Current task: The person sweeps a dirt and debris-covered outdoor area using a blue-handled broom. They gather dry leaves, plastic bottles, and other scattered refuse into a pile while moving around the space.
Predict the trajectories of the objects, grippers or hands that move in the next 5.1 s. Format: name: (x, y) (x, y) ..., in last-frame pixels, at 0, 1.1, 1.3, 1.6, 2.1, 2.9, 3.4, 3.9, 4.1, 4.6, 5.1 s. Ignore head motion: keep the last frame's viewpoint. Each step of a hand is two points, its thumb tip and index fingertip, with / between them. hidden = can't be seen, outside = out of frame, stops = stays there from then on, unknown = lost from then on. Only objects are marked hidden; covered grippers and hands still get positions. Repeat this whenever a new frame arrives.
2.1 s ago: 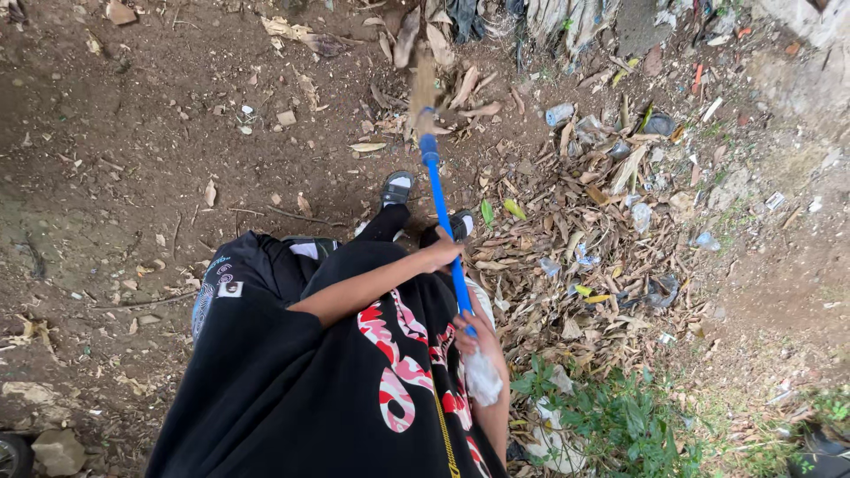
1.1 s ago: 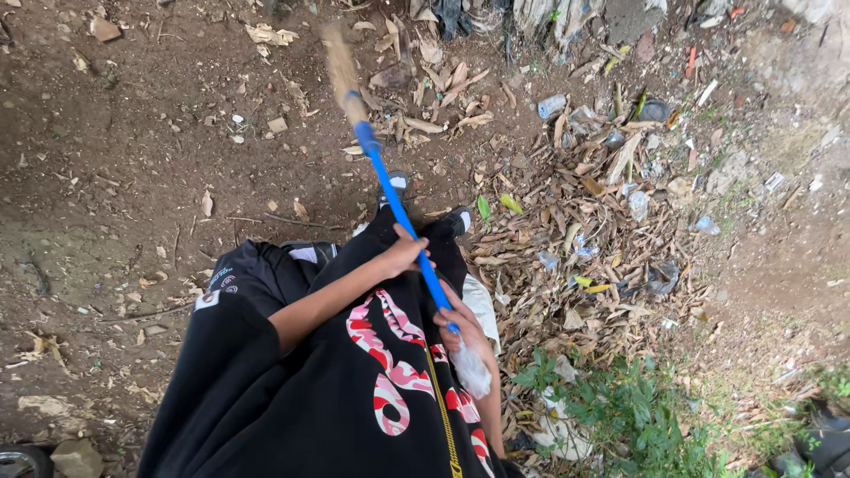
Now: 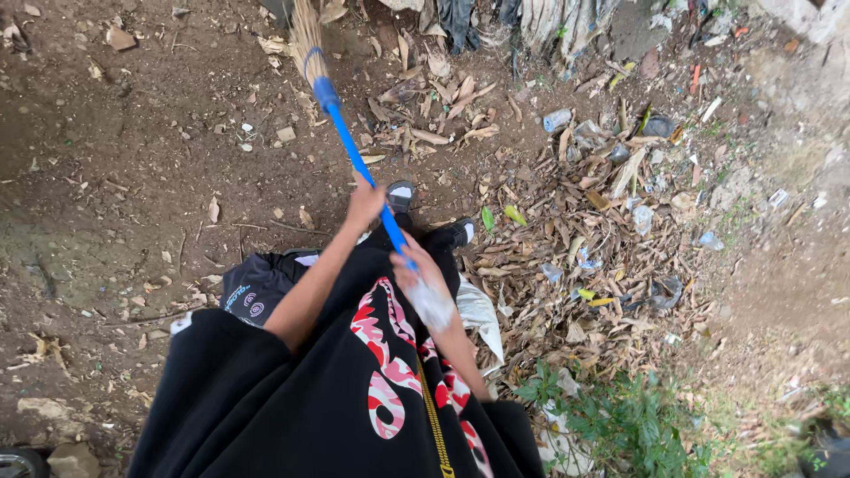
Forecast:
blue-handled straw broom: (345, 137) (391, 163) (448, 197) (411, 198) (409, 226) (347, 124) (397, 183) (421, 135) (457, 173) (444, 155) (561, 252)
small heap of dry leaves: (432, 100) (432, 100) (463, 111) (458, 108) (458, 108) (458, 108) (458, 108) (458, 108) (490, 103) (492, 105) (602, 183)
left hand: (387, 183)/(358, 175) (412, 199)/(400, 193) (468, 245)/(458, 240) (447, 252)/(434, 247) (447, 270)/(425, 258) (378, 159)/(360, 152) (422, 237)/(394, 219) (427, 179)/(403, 159) (464, 224)/(440, 199) (462, 185)/(455, 184) (559, 286)/(548, 266)
right hand: (409, 250)/(400, 232) (418, 264)/(419, 241) (460, 311)/(466, 286) (455, 325)/(457, 296) (453, 328)/(453, 305) (397, 224)/(391, 206) (426, 310)/(426, 283) (428, 245)/(430, 223) (465, 294)/(468, 268) (454, 243)/(451, 227) (546, 332)/(546, 314)

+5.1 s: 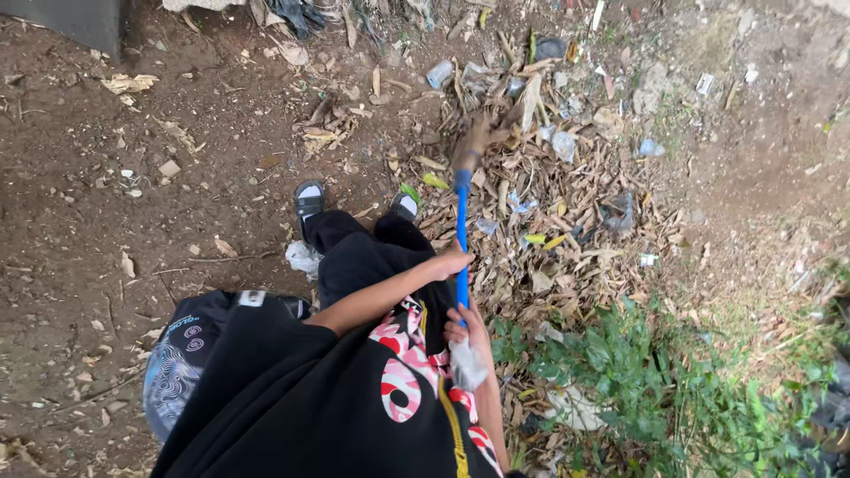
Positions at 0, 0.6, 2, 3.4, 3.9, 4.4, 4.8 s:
blue-handled straw broom: (462, 215) (336, 189) (434, 206) (424, 167) (450, 243) (428, 204) (508, 260)
small heap of dry leaves: (489, 130) (489, 140) (489, 140) (489, 140) (489, 140) (489, 140) (525, 137)
crushed clear plastic cup: (440, 74) (440, 74) (444, 74) (447, 79) (508, 122) (467, 124) (467, 124)
left hand: (476, 251)/(464, 234) (368, 205)/(348, 203) (451, 267)/(420, 244) (427, 203)/(412, 188) (460, 296)/(432, 272) (436, 226)/(402, 215) (510, 314)/(484, 286)
right hand: (460, 305)/(463, 285) (379, 251)/(377, 240) (450, 334)/(453, 307) (429, 244)/(429, 229) (469, 368)/(472, 340) (424, 292)/(430, 274) (503, 386)/(511, 360)

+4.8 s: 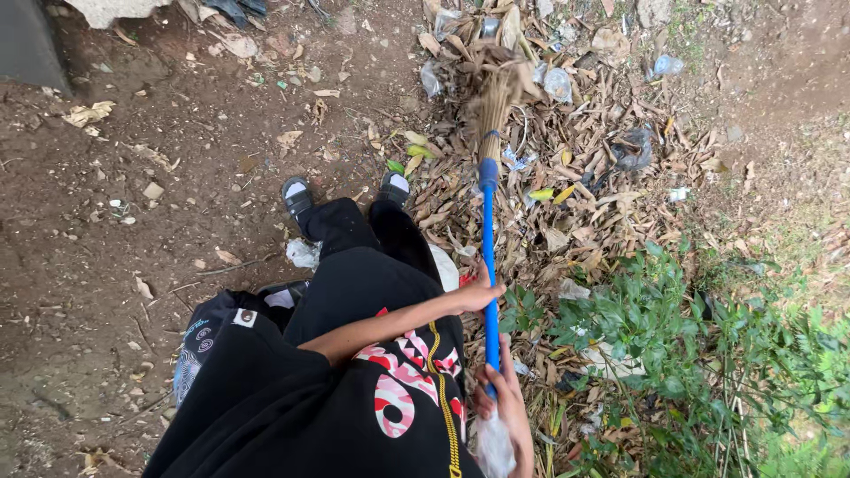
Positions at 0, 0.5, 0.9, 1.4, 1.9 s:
blue-handled straw broom: (489, 228) (330, 157) (421, 182) (258, 177) (187, 175)
small heap of dry leaves: (494, 82) (469, 82) stops
crushed clear plastic cup: (430, 80) (430, 80) (414, 87) (351, 83) (351, 83)
left hand: (502, 283)/(474, 256) (377, 198)/(372, 197) (440, 216)/(437, 224) (329, 206)/(335, 209) (252, 185)/(265, 192)
right hand: (488, 368)/(499, 337) (386, 251)/(383, 230) (413, 262)/(422, 240) (340, 276)/(336, 242) (267, 251)/(263, 229)

